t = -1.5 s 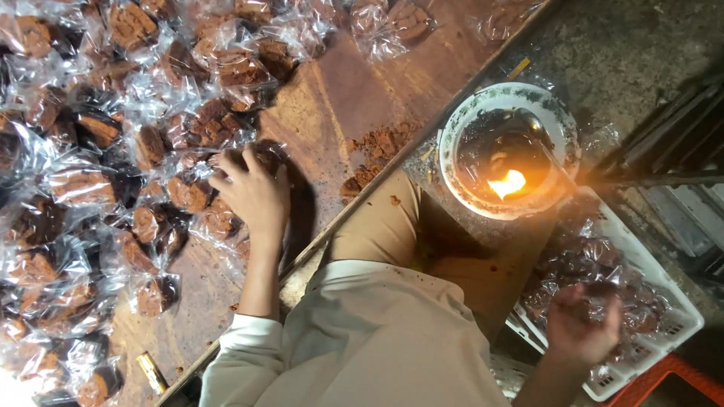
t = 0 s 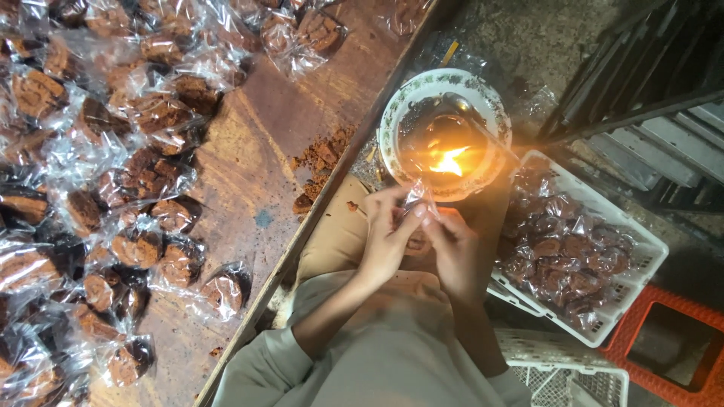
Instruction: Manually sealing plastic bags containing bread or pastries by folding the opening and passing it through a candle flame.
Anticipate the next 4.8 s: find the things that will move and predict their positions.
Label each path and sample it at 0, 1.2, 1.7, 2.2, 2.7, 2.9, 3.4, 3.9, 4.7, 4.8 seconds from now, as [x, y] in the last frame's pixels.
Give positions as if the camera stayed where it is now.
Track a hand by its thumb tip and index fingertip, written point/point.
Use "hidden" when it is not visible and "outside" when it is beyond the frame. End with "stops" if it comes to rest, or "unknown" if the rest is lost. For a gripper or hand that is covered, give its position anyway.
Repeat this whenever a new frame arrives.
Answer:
brown pastry in clear plastic bag: [178, 263] [228, 233] [268, 175] [389, 234] [439, 346] [417, 276] [409, 238] [429, 231] hidden hidden
brown pastry in clear plastic bag: [224, 294] [224, 294] [224, 294] [224, 294] [224, 294] [224, 294] [224, 294] [224, 294] [238, 242] [248, 239]
left hand: [427, 210]/[414, 188] [255, 241]/[220, 230] [263, 173]/[255, 171] [385, 254]/[374, 202] [352, 234]/[396, 260] [427, 283]/[420, 277] [404, 206]/[409, 195] [399, 214]/[403, 218] [260, 244]/[220, 238] [262, 242]/[244, 235]
right hand: [422, 221]/[422, 225] [519, 221]/[510, 221] [414, 229]/[414, 218] [369, 237]/[386, 199] [432, 309]/[460, 315] [409, 255]/[413, 250] [412, 227]/[415, 228] [424, 218]/[433, 233] [511, 241]/[503, 240] [478, 227]/[471, 223]

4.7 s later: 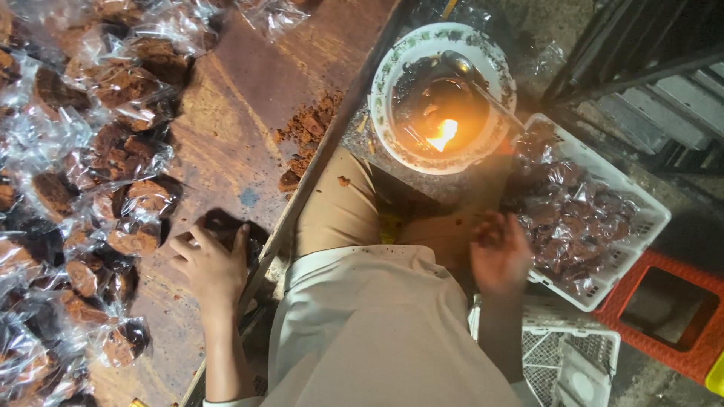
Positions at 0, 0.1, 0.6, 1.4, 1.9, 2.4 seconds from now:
brown pastry in clear plastic bag: [223, 234] [232, 231] [371, 226] [380, 254] [390, 286] [387, 232]
left hand: [250, 230]/[205, 226] [251, 228]/[231, 222] [382, 232]/[368, 205] [390, 261]/[384, 200] [406, 293]/[410, 258] [392, 202]/[400, 204]
right hand: [514, 218]/[506, 216] [480, 206]/[473, 201] [439, 212]/[434, 218] [406, 249]/[432, 258] [406, 235]/[407, 231] [391, 224]/[413, 197]

